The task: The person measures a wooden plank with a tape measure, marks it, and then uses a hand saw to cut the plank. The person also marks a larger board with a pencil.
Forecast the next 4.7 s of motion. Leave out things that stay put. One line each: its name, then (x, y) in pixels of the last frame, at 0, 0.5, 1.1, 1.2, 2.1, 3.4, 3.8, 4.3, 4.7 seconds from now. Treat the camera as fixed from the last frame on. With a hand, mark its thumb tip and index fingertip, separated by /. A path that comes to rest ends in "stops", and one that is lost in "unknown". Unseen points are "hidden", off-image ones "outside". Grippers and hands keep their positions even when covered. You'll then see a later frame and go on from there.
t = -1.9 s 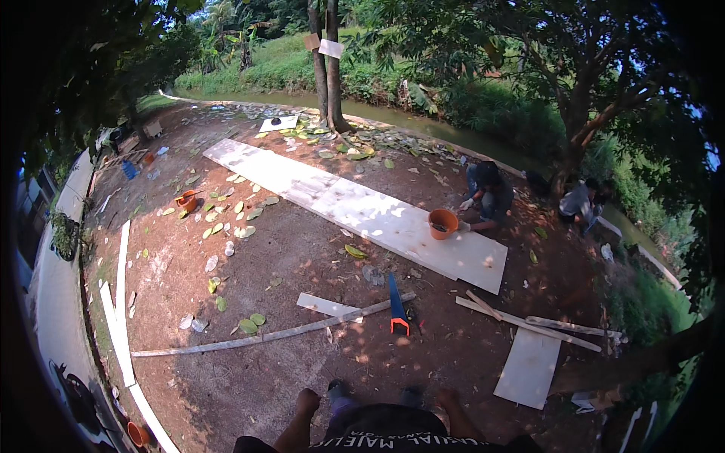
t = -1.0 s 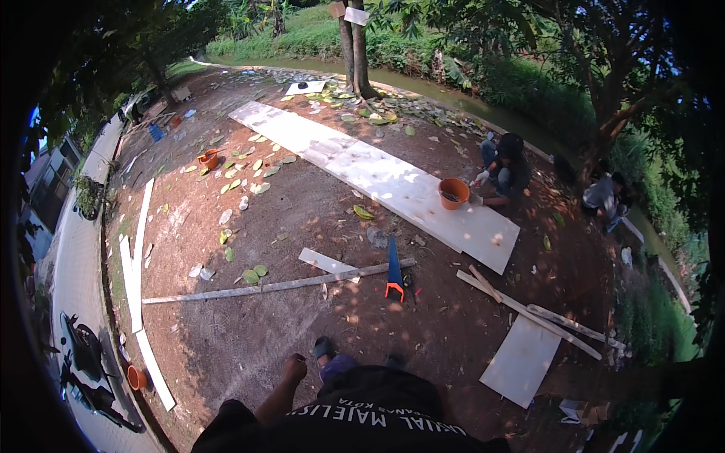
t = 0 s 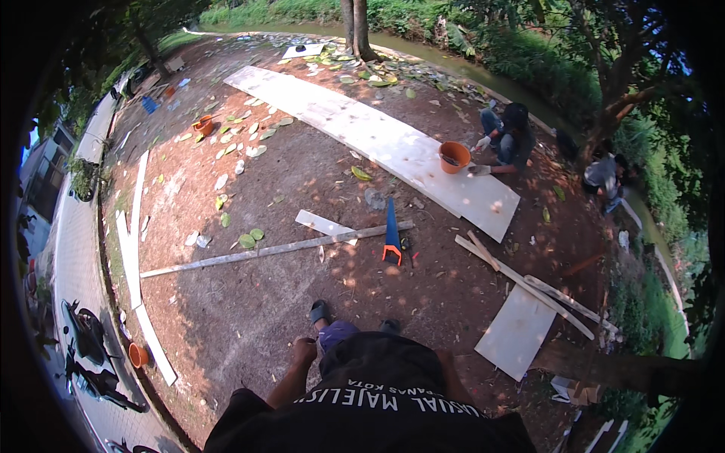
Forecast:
left hand: (314, 344)/(314, 341) (314, 343)/(314, 341) (309, 345)/(309, 341) (310, 344)/(310, 340) (323, 353)/(321, 353) (318, 354)/(317, 352) (316, 344)/(314, 344) (318, 367)/(316, 369) (318, 369)/(324, 365)
right hand: (432, 353)/(433, 355) (439, 350)/(438, 352) (435, 357)/(436, 354) (436, 356)/(437, 354) (448, 323)/(446, 325) (441, 356)/(444, 356) (437, 349)/(440, 347) (432, 309)/(433, 311) (428, 333)/(430, 335)

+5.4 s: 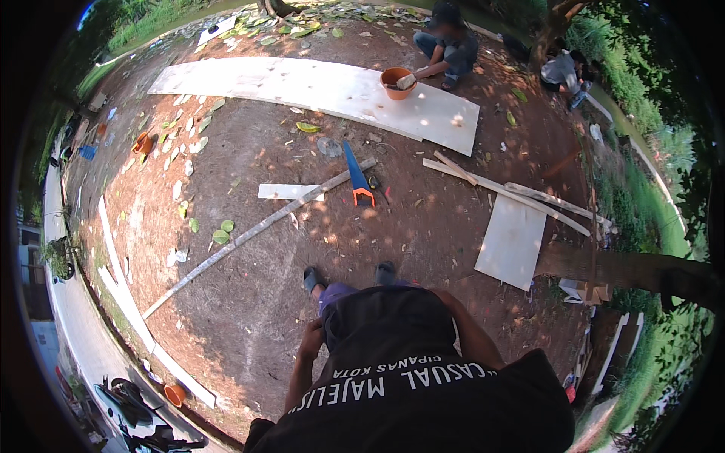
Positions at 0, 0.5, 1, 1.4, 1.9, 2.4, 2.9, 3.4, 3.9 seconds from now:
left hand: (332, 326)/(336, 321) (331, 310)/(334, 306) (348, 297)/(347, 293) (350, 293)/(347, 290) (358, 293)/(353, 289) (369, 291)/(361, 287) (367, 295)/(357, 290) (360, 296)/(356, 292) (357, 297)/(353, 290)
right hand: (425, 291)/(420, 293) (403, 284)/(400, 286) (428, 297)/(430, 296) (428, 304)/(429, 302) (429, 296)/(431, 296) (433, 306)/(436, 305) (434, 307)/(435, 307) (434, 311)/(434, 310) (427, 308)/(429, 306)

